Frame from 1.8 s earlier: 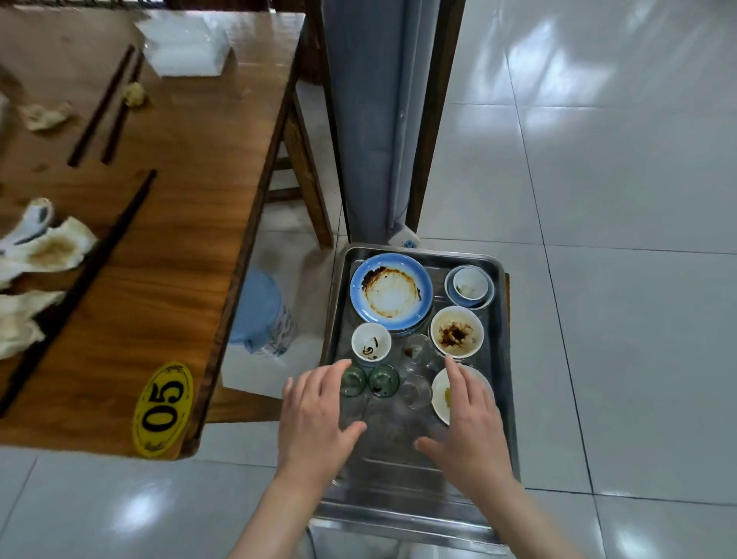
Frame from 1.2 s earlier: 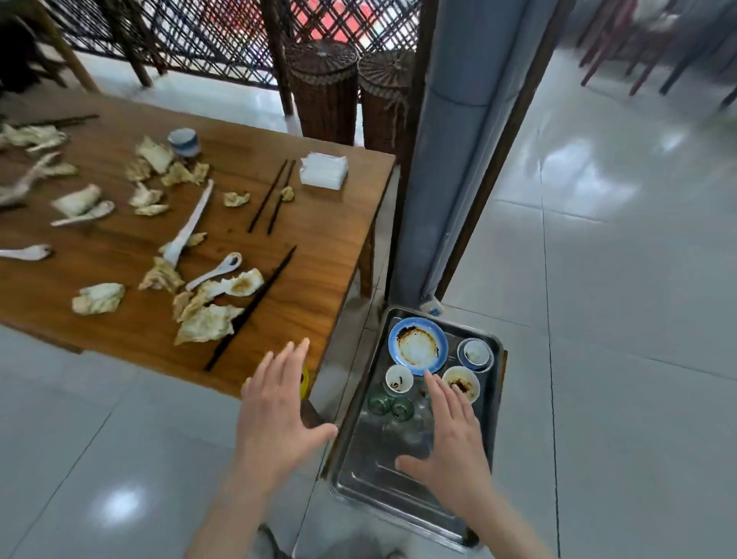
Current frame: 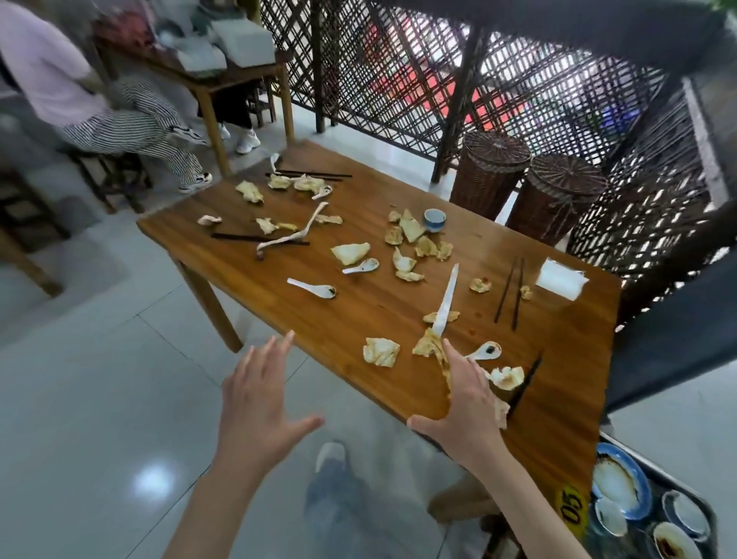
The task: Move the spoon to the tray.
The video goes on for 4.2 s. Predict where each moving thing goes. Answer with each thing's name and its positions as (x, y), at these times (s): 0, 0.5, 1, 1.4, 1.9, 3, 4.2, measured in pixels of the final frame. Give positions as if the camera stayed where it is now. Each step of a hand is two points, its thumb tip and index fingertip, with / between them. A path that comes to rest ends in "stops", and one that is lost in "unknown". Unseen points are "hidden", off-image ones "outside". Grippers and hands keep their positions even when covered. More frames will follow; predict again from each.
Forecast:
white ceramic spoon: (313, 288) (313, 288) (313, 288) (313, 288) (313, 288) (373, 255) (355, 265)
left hand: (334, 410)/(290, 327) (257, 276)/(233, 213) (230, 219)/(214, 176) (255, 206)/(257, 168) (283, 208)/(297, 176) (295, 214)/(308, 184) (318, 200)/(316, 191)
right hand: (399, 410)/(444, 336) (320, 290)/(359, 241) (287, 250)/(323, 212) (283, 252)/(328, 220) (307, 262)/(345, 256) (366, 253)/(372, 257) (348, 258)/(368, 257)

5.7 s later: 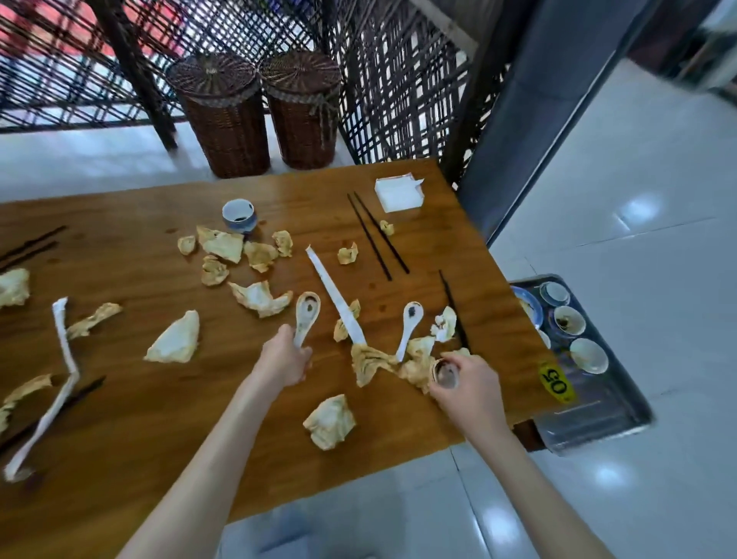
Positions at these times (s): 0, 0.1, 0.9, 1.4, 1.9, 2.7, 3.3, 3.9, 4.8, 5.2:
white ceramic spoon: (447, 375) (452, 367) (486, 296) (506, 285) (518, 282) (522, 278) (527, 280) (535, 277) (644, 330) (671, 347)
white ceramic spoon: (444, 376) (450, 368) (484, 295) (505, 284) (517, 282) (521, 278) (528, 281) (536, 278) (646, 331) (673, 348)
white ceramic spoon: (305, 317) (320, 312) (410, 321) (418, 314) (416, 324) (416, 321) (420, 303) (438, 298) (549, 294) (597, 303)
white ceramic spoon: (409, 327) (409, 327) (412, 324) (419, 316) (418, 327) (419, 323) (421, 304) (438, 300) (544, 298) (592, 306)
left hand: (306, 345)/(300, 345) (321, 340)/(314, 340) (395, 348)/(389, 332) (407, 331)/(405, 335) (396, 329)/(388, 336) (396, 328)/(390, 342) (415, 327)/(425, 334) (434, 322)/(447, 331) (537, 317)/(547, 330) (588, 324)/(599, 334)
right hand: (428, 375)/(439, 353) (433, 366)/(447, 342) (470, 304)/(474, 279) (491, 297)/(485, 273) (502, 294)/(496, 271) (503, 291)/(498, 268) (493, 276)/(490, 258) (501, 273)/(503, 264) (626, 331)/(624, 323) (645, 346)/(650, 337)

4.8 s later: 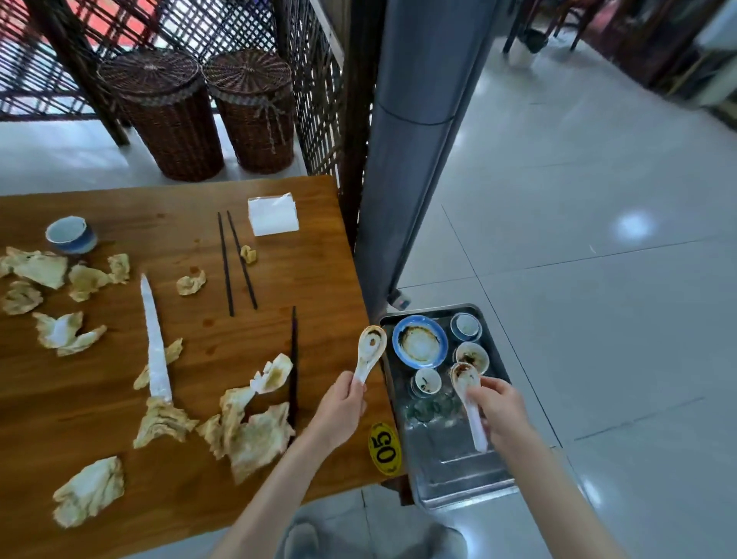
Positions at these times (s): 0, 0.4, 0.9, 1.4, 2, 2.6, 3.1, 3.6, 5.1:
white ceramic spoon: (471, 401) (519, 415) (509, 444) (464, 460) (432, 453) (426, 441) stops
white ceramic spoon: (470, 403) (525, 417) (516, 445) (469, 462) (436, 456) (432, 443) stops
white ceramic spoon: (368, 353) (432, 361) (446, 403) (411, 444) (404, 443) (415, 443) (434, 446) (441, 441) (434, 442)
white ceramic spoon: (370, 355) (434, 363) (448, 405) (412, 445) (405, 445) (417, 445) (435, 448) (440, 442) (433, 443)
left hand: (359, 376)/(368, 392) (429, 384)/(439, 397) (445, 426)/(456, 436) (411, 463)/(420, 469) (403, 461)/(407, 464) (417, 461)/(423, 465) (436, 464)/(442, 469) (433, 453)/(428, 466) (430, 450)/(424, 462)
right hand: (465, 396)/(468, 386) (509, 407)/(517, 397) (504, 440)/(508, 428) (461, 459)/(462, 449) (429, 448)/(434, 440) (441, 435)/(443, 436) (481, 443)/(484, 443) (488, 449)/(489, 447) (499, 451)/(499, 448)

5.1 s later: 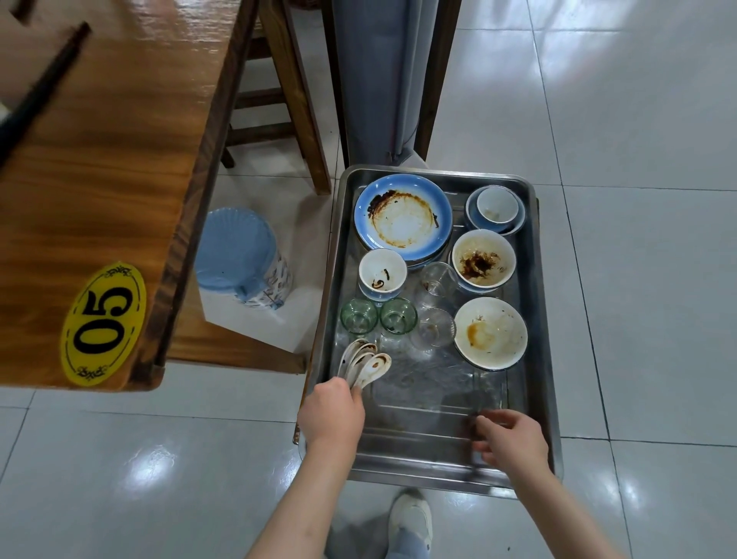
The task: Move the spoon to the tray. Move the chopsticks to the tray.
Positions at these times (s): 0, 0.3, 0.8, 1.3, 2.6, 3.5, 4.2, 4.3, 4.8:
left hand: (357, 379)/(344, 394) (360, 385)/(346, 394) (394, 411)/(329, 307) (13, 507)/outside unknown
right hand: (478, 418)/(481, 414) (472, 407)/(474, 403) (435, 404)/(484, 314) (287, 515)/(371, 160) outside outside outside outside outside

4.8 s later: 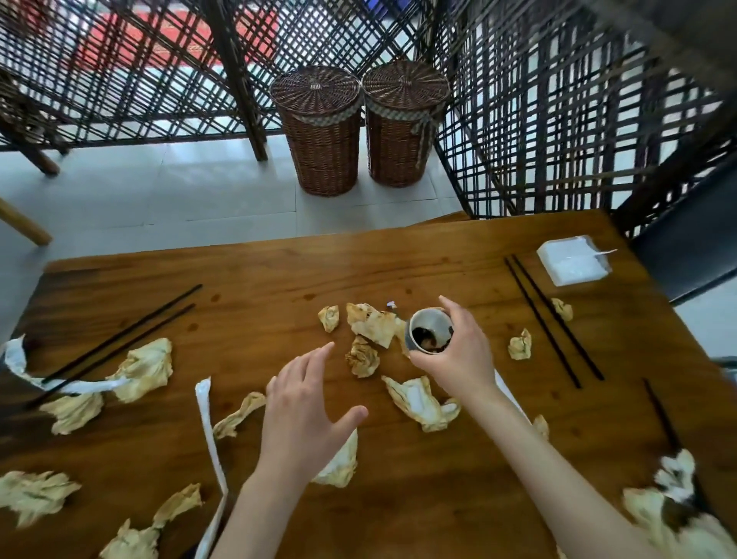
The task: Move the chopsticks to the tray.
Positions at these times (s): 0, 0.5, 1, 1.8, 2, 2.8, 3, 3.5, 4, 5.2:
small blue and white cup: (430, 331) (538, 462) outside outside outside outside outside outside outside outside
left hand: (369, 398)/(330, 335) (441, 486)/(409, 388) outside/(633, 503) outside outside outside outside outside outside outside
right hand: (405, 352)/(435, 297) (506, 482)/(546, 415) outside outside outside outside outside outside outside outside

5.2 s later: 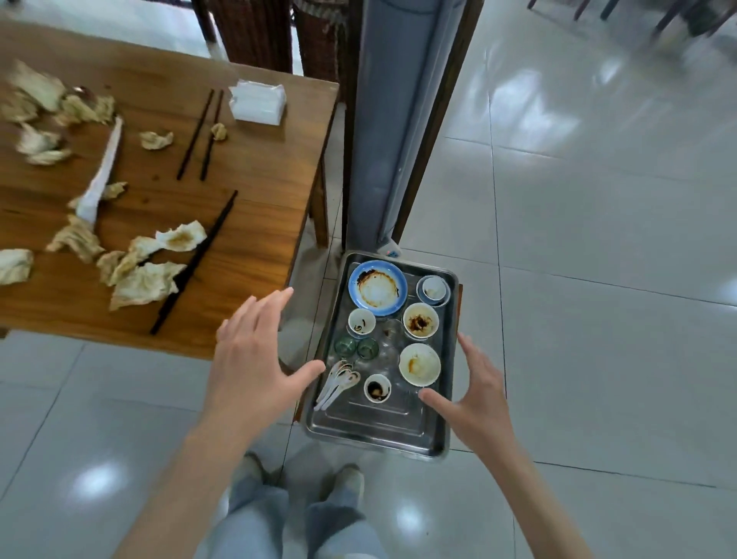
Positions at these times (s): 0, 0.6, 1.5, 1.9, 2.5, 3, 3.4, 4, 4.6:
left hand: (325, 362)/(290, 287) (54, 377)/outside outside outside outside outside outside outside outside
right hand: (418, 391)/(457, 333) (167, 359)/(198, 271) outside outside outside outside outside outside outside

